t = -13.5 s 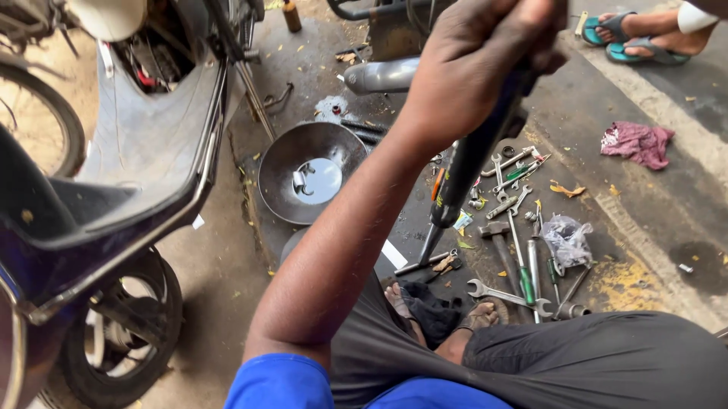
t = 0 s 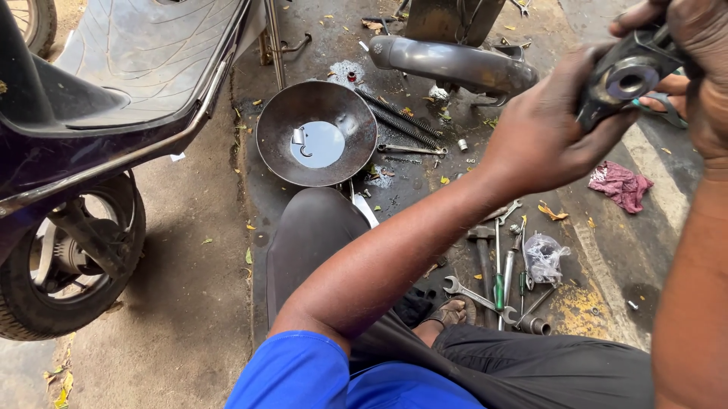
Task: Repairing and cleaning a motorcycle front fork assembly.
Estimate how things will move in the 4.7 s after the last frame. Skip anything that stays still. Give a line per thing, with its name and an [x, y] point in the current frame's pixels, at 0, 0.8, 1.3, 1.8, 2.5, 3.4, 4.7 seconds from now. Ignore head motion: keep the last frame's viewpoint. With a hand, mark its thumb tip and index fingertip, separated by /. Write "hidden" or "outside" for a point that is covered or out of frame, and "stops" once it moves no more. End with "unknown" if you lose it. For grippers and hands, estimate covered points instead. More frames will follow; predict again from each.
black outer fork leg: [623, 77] [574, 131] [478, 83] [404, 46] [443, 198] [473, 183] [508, 53]
steel inner fork tube with damper rod: hidden [450, 225] [486, 200] [495, 212] [524, 230] [500, 222] [497, 214]
left hand: [630, 120]/[601, 68] [712, 70]/[681, 53] unknown
right hand: [687, 14]/[630, 32] [480, 201]/[480, 194] [481, 203]/[475, 203] [495, 205]/[483, 206] [506, 208]/[491, 213] [483, 208]/[470, 207] [496, 200]/[481, 201]

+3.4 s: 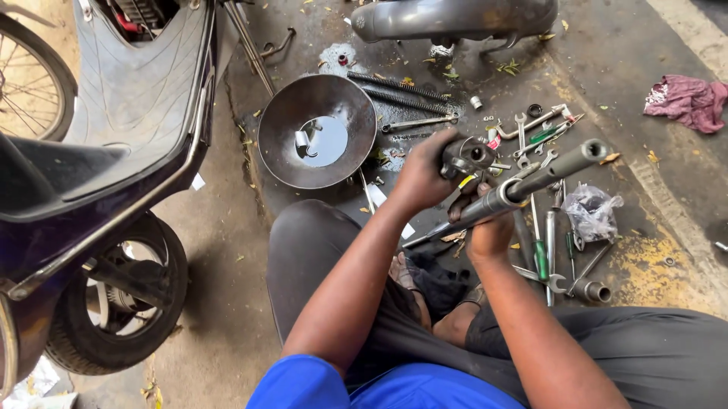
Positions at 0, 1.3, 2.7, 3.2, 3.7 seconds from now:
black outer fork leg: [466, 159] [428, 27] [420, 45] [458, 152] [444, 202]
steel inner fork tube with damper rod: [506, 197] [502, 188] [474, 101] [496, 151] [479, 207]
metal Allen key: hidden hidden [387, 195] [577, 58] [581, 146]
left hand: [466, 166]/[458, 132] outside [500, 107]/[496, 97] [499, 160]/[497, 134] [499, 204]/[495, 153]
right hand: [484, 185]/[469, 187] [497, 172]/[481, 177] [391, 201]/[391, 193] [573, 64]/[554, 57] [531, 153]/[529, 121]

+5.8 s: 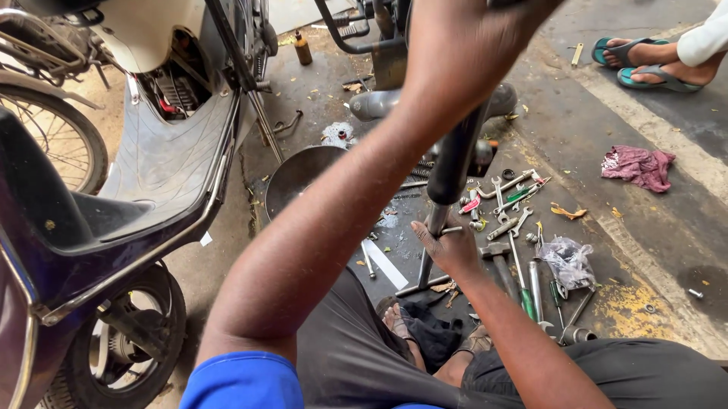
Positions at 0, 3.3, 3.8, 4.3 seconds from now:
black outer fork leg: [461, 136] [474, 109] [465, 107] [472, 109]
metal Allen key: [450, 231] hidden [479, 55] hidden
left hand: [551, 2]/[536, 1] [473, 168]/[465, 117] [469, 164]/[460, 120] [471, 164]/[462, 112]

